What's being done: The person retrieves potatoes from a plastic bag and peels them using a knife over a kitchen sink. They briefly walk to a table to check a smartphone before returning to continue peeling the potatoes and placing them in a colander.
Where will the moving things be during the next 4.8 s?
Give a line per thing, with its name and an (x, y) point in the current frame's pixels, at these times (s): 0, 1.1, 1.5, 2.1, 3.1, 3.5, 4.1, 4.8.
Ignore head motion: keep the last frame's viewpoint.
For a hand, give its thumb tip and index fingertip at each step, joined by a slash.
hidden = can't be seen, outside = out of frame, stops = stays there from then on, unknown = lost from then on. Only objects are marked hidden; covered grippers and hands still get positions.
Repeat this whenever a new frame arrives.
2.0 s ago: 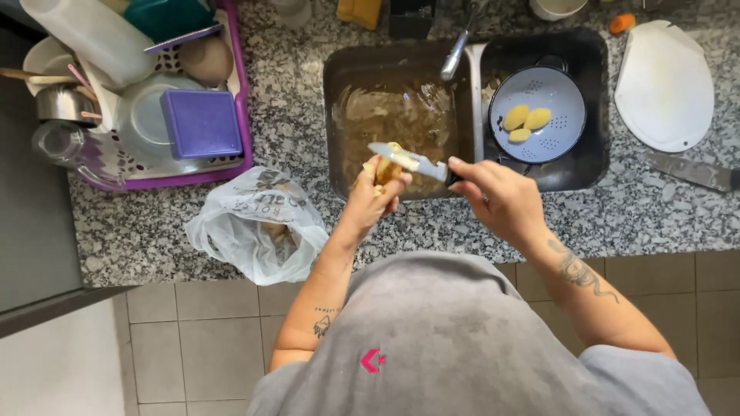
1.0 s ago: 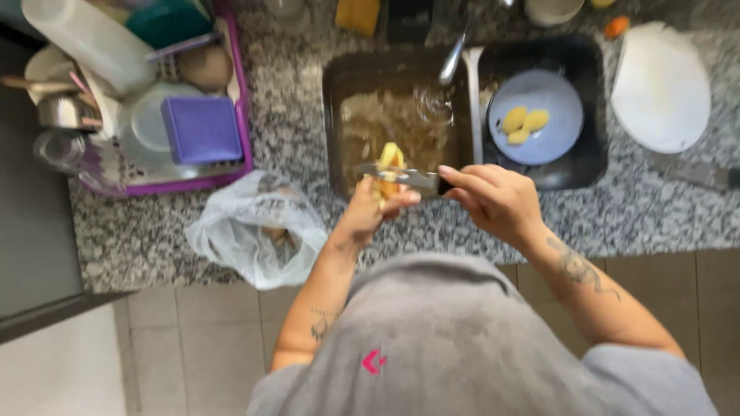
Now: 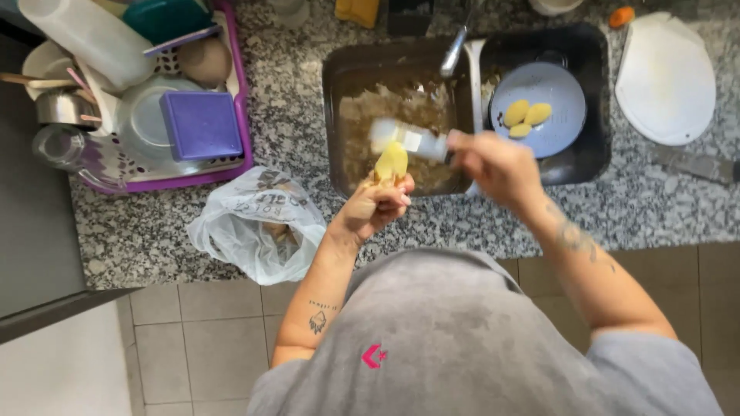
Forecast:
yellow potato: (392, 163) (411, 156) (388, 171) (402, 168) (390, 150) (390, 169) (394, 153) (389, 160)
black-handled peeling knife: (423, 142) (425, 107) (426, 177) (426, 185) (418, 136) (428, 140) (407, 171) (432, 128)
left hand: (411, 200)/(400, 181) (420, 188)/(405, 142) (414, 195)/(400, 168) (418, 196)/(409, 161) (413, 182)/(409, 167) (414, 195)/(412, 171) (419, 183)/(408, 161) (422, 189)/(411, 178)
right hand: (461, 148)/(455, 137) (402, 161)/(410, 152) (445, 195)/(446, 171) (465, 190)/(451, 171) (454, 152)/(443, 134) (458, 153)/(448, 134) (443, 187)/(434, 170) (463, 156)/(453, 135)

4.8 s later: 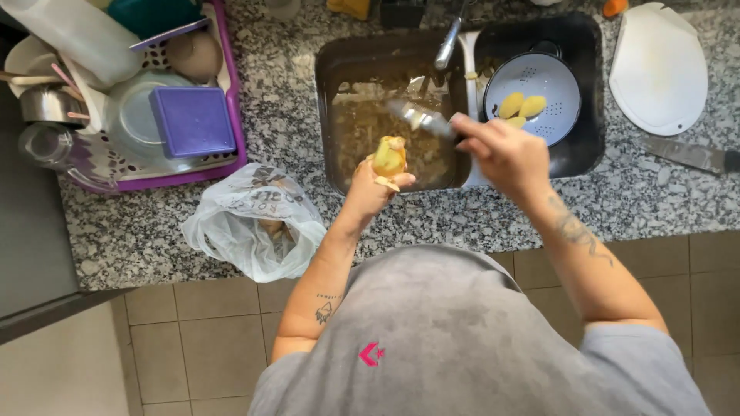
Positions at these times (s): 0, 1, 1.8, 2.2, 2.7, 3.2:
black-handled peeling knife: (432, 122) (436, 117) (414, 156) (413, 177) (415, 165) (417, 162)
left hand: (423, 185)/(411, 174) (416, 187)/(401, 163) (415, 186)/(402, 162) (411, 183)/(399, 161) (409, 187)/(393, 162) (413, 182)/(397, 155)
right hand: (465, 151)/(454, 130) (470, 147)/(453, 129) (445, 177)/(437, 153) (454, 175)/(441, 155) (464, 160)/(445, 144) (449, 169)/(437, 146)

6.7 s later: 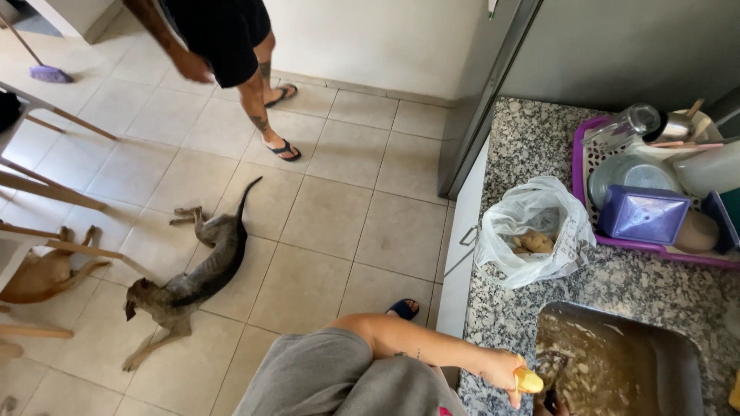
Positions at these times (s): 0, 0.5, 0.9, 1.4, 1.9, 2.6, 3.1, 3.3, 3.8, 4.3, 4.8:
yellow potato: (528, 381) (525, 386) (525, 385) (587, 388) (614, 401) (615, 389) (600, 384) (603, 388) (641, 399) (637, 392) (630, 387)
black-handled peeling knife: hidden hidden hidden outside outside outside outside outside (627, 407) (622, 396) outside
left hand: (518, 404)/(526, 377) (517, 405)/(523, 380) (522, 410)/(523, 383) (573, 413)/(581, 401) outside/(626, 414) (591, 403)/(615, 404) (571, 386)/(601, 391) (572, 388)/(605, 394) (601, 410)/(650, 412) (598, 391)/(634, 410) (599, 386)/(624, 407)

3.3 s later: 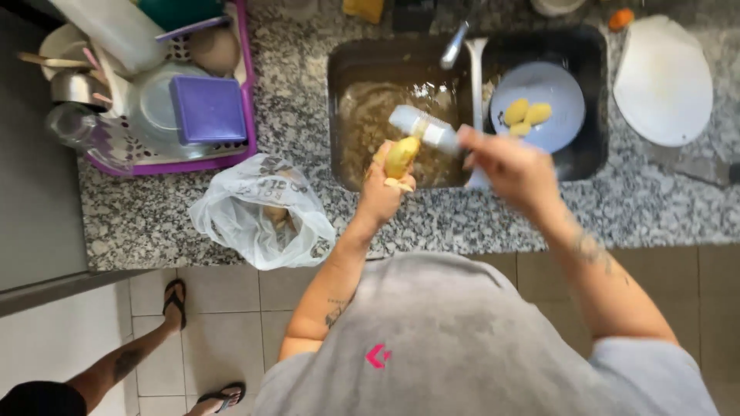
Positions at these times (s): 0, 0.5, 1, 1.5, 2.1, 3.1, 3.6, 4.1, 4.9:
yellow potato: (401, 157) (404, 142) (400, 150) (397, 153) (398, 160) (388, 147) (386, 158) stops
black-handled peeling knife: (437, 133) (419, 165) (411, 173) (477, 85) (427, 156) (438, 120) (400, 168) (443, 96) (441, 113)
left hand: (409, 183)/(406, 156) (428, 179)/(413, 133) (412, 189)/(417, 150) (406, 185)/(417, 156) (414, 187)/(415, 144) (394, 159)/(396, 130) (362, 138)/(392, 144) (369, 138)/(403, 153) (373, 138)/(395, 166)
right hand: (475, 154)/(458, 136) (451, 182)/(442, 160) (444, 191)/(433, 167) (499, 128)/(503, 104) (458, 181)/(451, 158) (470, 153)/(467, 127) (431, 190)/(423, 167) (474, 130)/(470, 104) (477, 141)/(467, 118)

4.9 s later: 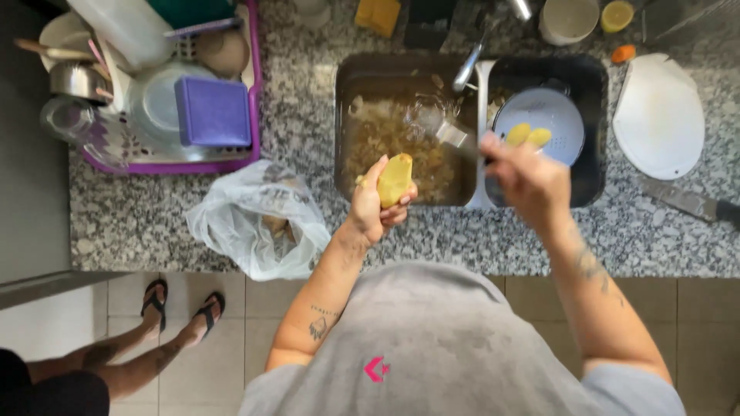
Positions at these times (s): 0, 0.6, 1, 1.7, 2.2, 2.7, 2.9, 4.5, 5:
yellow potato: (395, 180) (403, 178) (403, 182) (398, 178) (396, 182) (400, 188) (402, 189) (460, 96) (430, 139)
black-handled peeling knife: (456, 136) (423, 176) (476, 122) (453, 152) (422, 193) (426, 178) (459, 158) hidden (475, 105)
left hand: (385, 156)/(405, 185) (390, 140)/(419, 191) (390, 154)/(411, 177) (379, 152)/(404, 165) (420, 200)/(409, 177) (410, 213)/(406, 199) (423, 205)/(408, 180) (471, 111)/(473, 94) (440, 117)/(441, 122)
right hand: (490, 166)/(481, 144) (455, 197)/(446, 174) (495, 152)/(496, 132) (471, 183)/(474, 159) (455, 217)/(449, 192) (461, 200)/(448, 176) (475, 185)/(474, 160) unknown

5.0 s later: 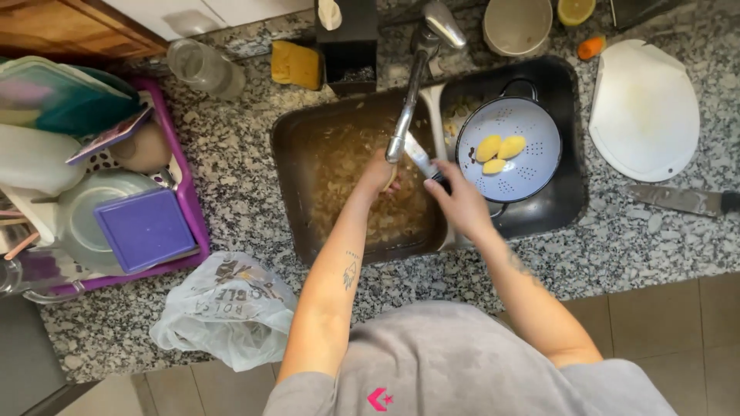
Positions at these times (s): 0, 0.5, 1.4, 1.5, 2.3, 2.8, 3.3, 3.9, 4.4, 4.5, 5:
yellow potato: (390, 178) (378, 184) (390, 168) (396, 164) (389, 192) (391, 203) (371, 174) (388, 175) (371, 167) (377, 173) (376, 156)
black-handled peeling knife: (421, 158) (387, 171) (406, 180) (411, 179) (394, 173) (387, 187) (370, 157) (385, 154) (374, 159) (383, 163) (412, 183)
left hand: (395, 153)/(399, 155) (379, 152)/(383, 157) (381, 147)/(388, 142) (384, 141)/(390, 139) (404, 216)/(395, 189) (398, 234)/(396, 204) (394, 190)/(374, 168) (397, 192)/(385, 168) (394, 183)/(374, 155) (396, 187)/(379, 162) (363, 137)/(374, 144)
right hand: (422, 178)/(429, 159) (401, 187)/(407, 178) (379, 175)/(391, 170) (383, 176)/(397, 170) (394, 207)/(415, 181) (393, 213)/(415, 193) (380, 185)/(384, 151) (386, 181)/(415, 173) (388, 164)/(404, 171) (398, 173)/(405, 169) (420, 208)/(424, 179)

